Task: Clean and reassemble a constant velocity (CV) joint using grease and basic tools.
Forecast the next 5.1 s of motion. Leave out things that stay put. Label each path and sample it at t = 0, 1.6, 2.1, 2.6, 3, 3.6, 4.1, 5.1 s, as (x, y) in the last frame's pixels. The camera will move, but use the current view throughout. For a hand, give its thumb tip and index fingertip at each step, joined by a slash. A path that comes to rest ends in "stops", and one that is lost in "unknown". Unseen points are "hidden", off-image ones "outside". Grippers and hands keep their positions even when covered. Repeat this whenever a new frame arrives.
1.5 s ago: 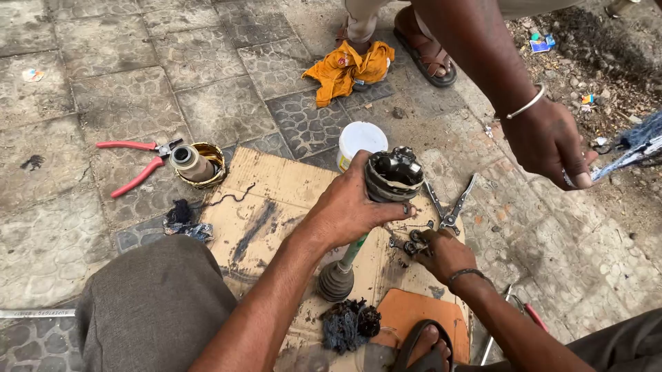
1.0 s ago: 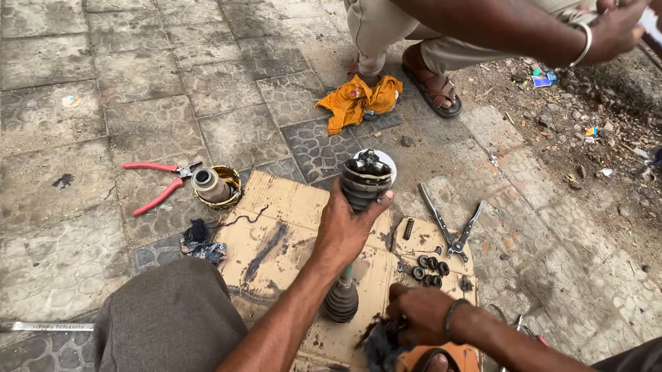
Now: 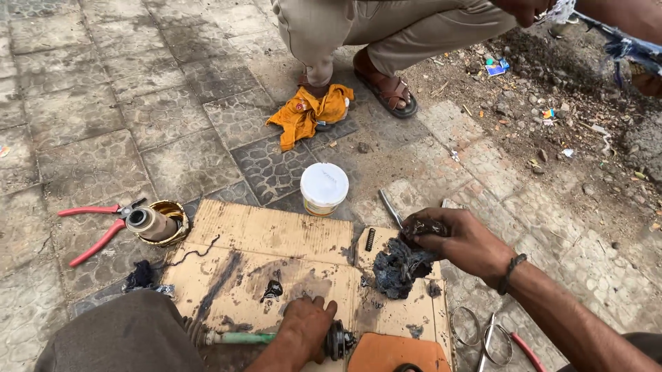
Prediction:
CV axle with green shaft and rubber boots: (264, 338) outside stops
black greasy rag: (401, 263) hidden hidden hidden (559, 302) (279, 341) (277, 312) (371, 224)
left hand: (319, 362)/(325, 311) outside unknown

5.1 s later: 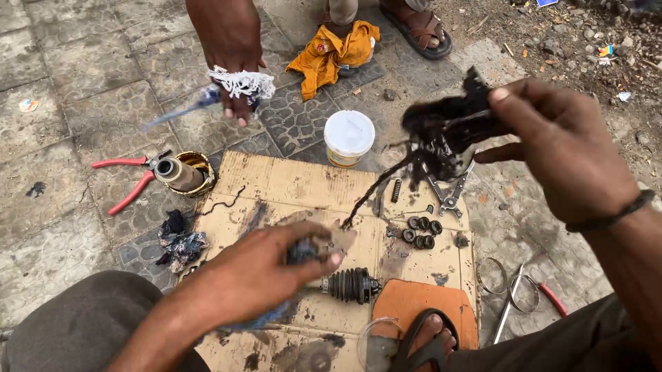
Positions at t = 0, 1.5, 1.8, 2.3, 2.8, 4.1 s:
CV axle with green shaft and rubber boots: (316, 283) (365, 226) (376, 219) (383, 214) (393, 212) (414, 214)
black greasy rag: (447, 129) (529, 106) (507, 119) (416, 184) (414, 185) (422, 193)
blue knitted rag strip: (271, 305) (208, 329) stops
left hand: (339, 265)/(322, 241) (408, 204)/(381, 161) (420, 221)/(391, 154) (419, 229)/(401, 170) (426, 235)/(407, 185) (438, 248)/(417, 186)
right hand: (488, 115)/(475, 108) (575, 80)/(567, 66) (580, 108)/(557, 104) (438, 184)/(427, 162) (413, 188)/(402, 167) (455, 199)/(430, 174)

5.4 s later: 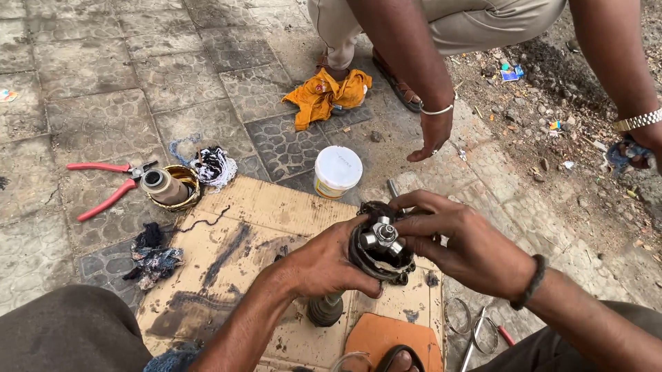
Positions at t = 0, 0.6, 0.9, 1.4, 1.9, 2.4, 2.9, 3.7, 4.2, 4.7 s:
CV axle with green shaft and rubber boots: (367, 258) (369, 252) (366, 247) (372, 259) (385, 260) (395, 273) (385, 286) (406, 283) (398, 258) (371, 247)
black greasy rag: (398, 232) (395, 284) (437, 254) (452, 223) (429, 288) (440, 262) (394, 267) (306, 277) stops
left hand: (374, 295)/(387, 236) (382, 283)/(370, 205) (394, 275)/(358, 198) (400, 299)/(400, 226) (406, 299)/(396, 226) (408, 329)/(411, 236) (387, 327)/(398, 260) (421, 325)/(423, 251) (407, 294)/(399, 243) (386, 278)/(370, 221)
right hand: (403, 252)/(390, 241) (419, 247)/(411, 258) (515, 238)/(482, 226) (502, 232)/(494, 189) (439, 270)/(436, 255) (443, 261)/(438, 255) (457, 309)/(424, 280) (438, 348)/(430, 309) (480, 294)/(445, 284) (462, 271)/(426, 263)

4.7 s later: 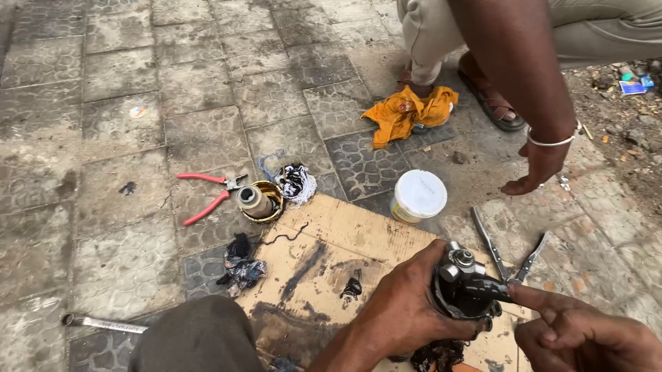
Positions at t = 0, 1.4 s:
CV axle with green shaft and rubber boots: (455, 291) (435, 302)
left hand: (474, 333)/(453, 261) (450, 349)/(440, 273)
right hand: (561, 329)/(512, 308) (527, 363)/(503, 293)

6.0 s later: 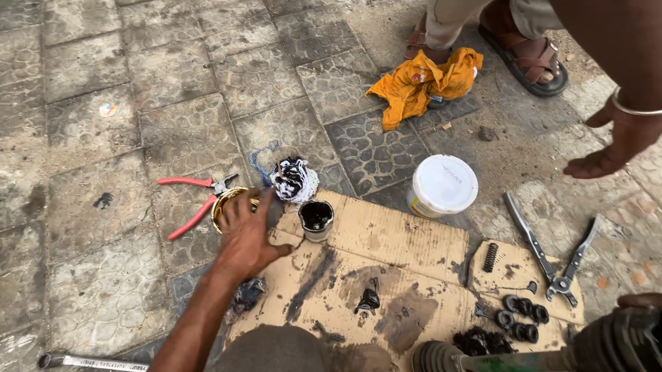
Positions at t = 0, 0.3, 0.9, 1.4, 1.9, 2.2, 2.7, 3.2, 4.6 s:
CV axle with green shaft and rubber boots: hidden outside outside outside outside outside outside outside (497, 344)
gold grease tin: (233, 209) (255, 208) (405, 356) (384, 334) stops
left hand: (294, 255)/(269, 186) (273, 235)/(242, 178) outside/(428, 307) outside/(580, 354) outside/(574, 344) outside outside outside/(572, 364) outside/(537, 251)

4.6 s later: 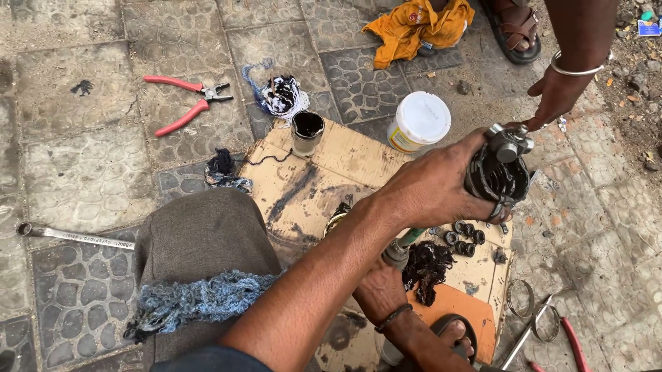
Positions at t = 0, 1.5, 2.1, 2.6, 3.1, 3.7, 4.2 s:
CV axle with green shaft and rubber boots: (450, 207) (512, 242) (524, 244) (512, 217) (478, 200) (483, 197) (483, 204)
left hand: (501, 222)/(491, 140) (508, 282)/(521, 204) (531, 275)/(533, 201) (530, 249)/(520, 174) (516, 215)/(497, 130) (523, 220)/(508, 133) (518, 226)/(507, 145)
right hand: (356, 278)/(356, 266) (572, 302)/(521, 247) (474, 312)/(499, 253) (617, 339)/(552, 250) (356, 284)/(364, 283) (350, 272)/(354, 270) (330, 265)/(337, 251)

